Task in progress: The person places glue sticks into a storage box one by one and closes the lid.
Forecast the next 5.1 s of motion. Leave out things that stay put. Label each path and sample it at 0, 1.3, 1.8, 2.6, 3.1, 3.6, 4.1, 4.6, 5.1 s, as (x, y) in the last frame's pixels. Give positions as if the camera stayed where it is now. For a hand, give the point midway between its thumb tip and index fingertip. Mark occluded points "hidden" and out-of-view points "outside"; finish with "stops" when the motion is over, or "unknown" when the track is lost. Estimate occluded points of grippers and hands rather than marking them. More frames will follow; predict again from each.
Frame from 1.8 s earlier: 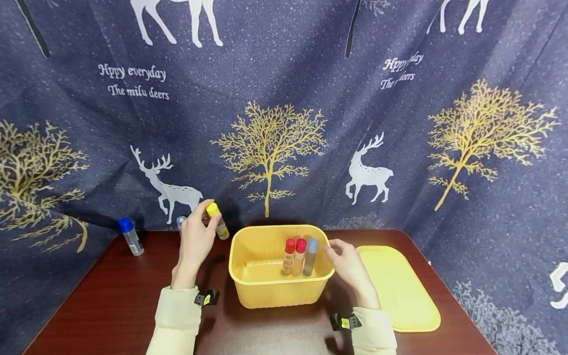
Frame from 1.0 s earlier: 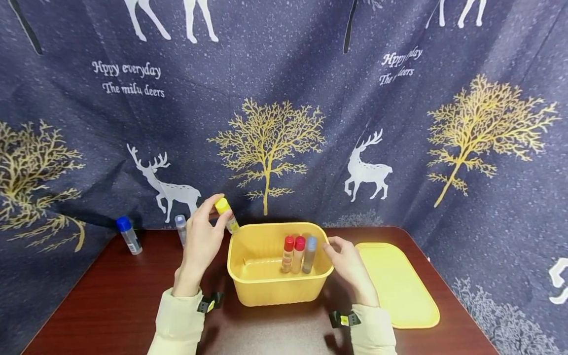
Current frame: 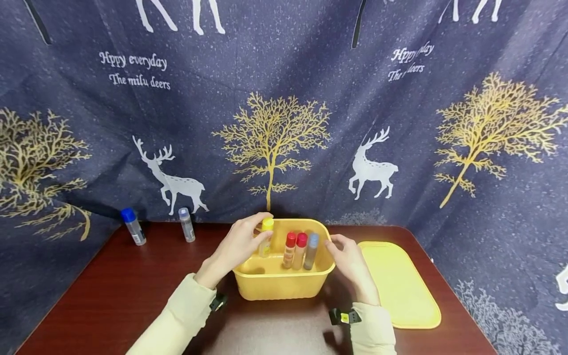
glue stick with yellow cap: (266, 238) (277, 249) stops
left hand: (271, 227) (283, 242) (283, 241) (282, 235) (272, 220) (246, 209) (213, 209) (197, 208) (188, 211)

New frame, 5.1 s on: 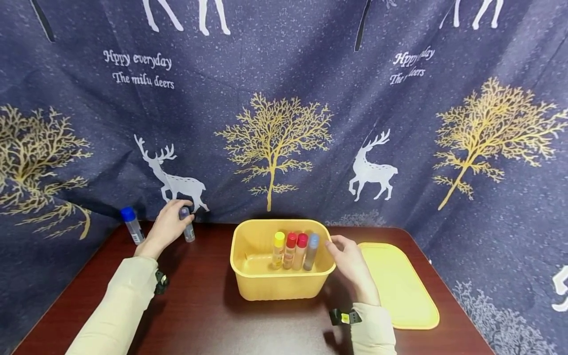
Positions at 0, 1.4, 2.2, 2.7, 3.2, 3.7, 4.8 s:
glue stick with pale lavender cap: (187, 225) (192, 222) (213, 214) (229, 213) (235, 210) (251, 223) (265, 251)
left hand: (189, 211) (189, 209) (211, 200) (229, 200) (237, 198) (253, 212) (268, 243)

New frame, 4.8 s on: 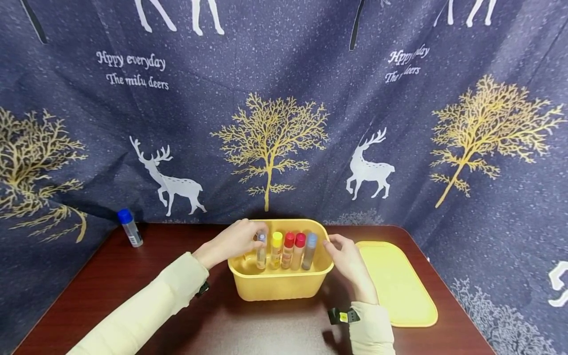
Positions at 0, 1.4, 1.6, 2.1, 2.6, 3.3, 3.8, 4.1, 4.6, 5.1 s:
left hand: (265, 243) (270, 242) (271, 241) (270, 231) (252, 224) (215, 223) (180, 211) (165, 207) (164, 202) (158, 203)

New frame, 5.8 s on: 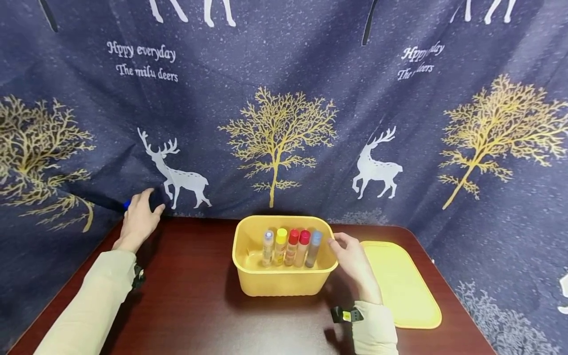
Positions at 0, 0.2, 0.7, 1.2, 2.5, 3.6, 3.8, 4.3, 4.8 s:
glue stick with dark blue cap: (127, 206) (130, 211) (136, 220) (137, 220) (174, 204) (244, 212) (252, 216) (259, 233) (258, 244)
left hand: (155, 196) (151, 195) (134, 196) (132, 203) (169, 188) (239, 199) (248, 203) (257, 222) (258, 237)

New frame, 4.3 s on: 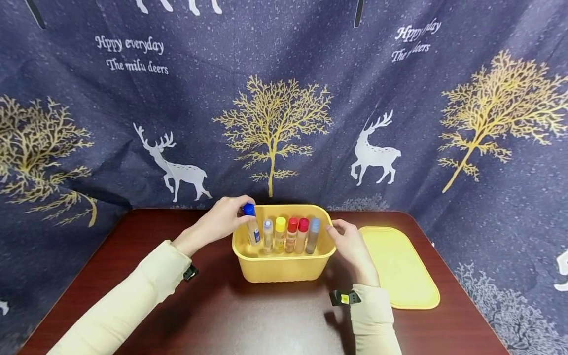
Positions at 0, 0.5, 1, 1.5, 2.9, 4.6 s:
glue stick with dark blue cap: (252, 224) (254, 235) stops
left hand: (254, 213) (256, 227) (257, 229) (258, 230) (240, 218) (236, 227)
right hand: (326, 226) (326, 226) (326, 226) (325, 227) (326, 227) (388, 241)

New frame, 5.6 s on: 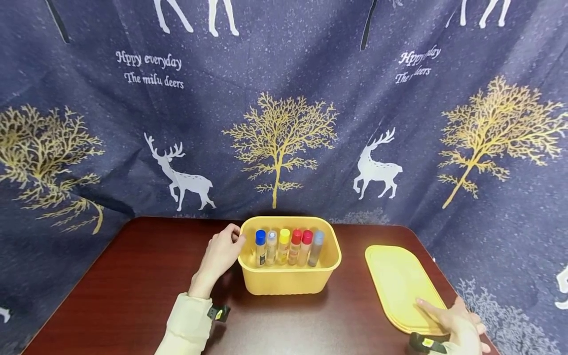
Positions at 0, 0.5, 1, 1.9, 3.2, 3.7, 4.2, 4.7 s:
yellow plastic box lid: (406, 289) (406, 288) (405, 289) (413, 266) (374, 217) (341, 214) (302, 222) (271, 234)
left hand: (241, 236) (242, 236) (241, 236) (241, 237) (242, 236) (242, 236) (237, 225) (223, 213)
right hand: (440, 302) (430, 303) (428, 308) (435, 276) (394, 240) (359, 236) (327, 244) (296, 256)

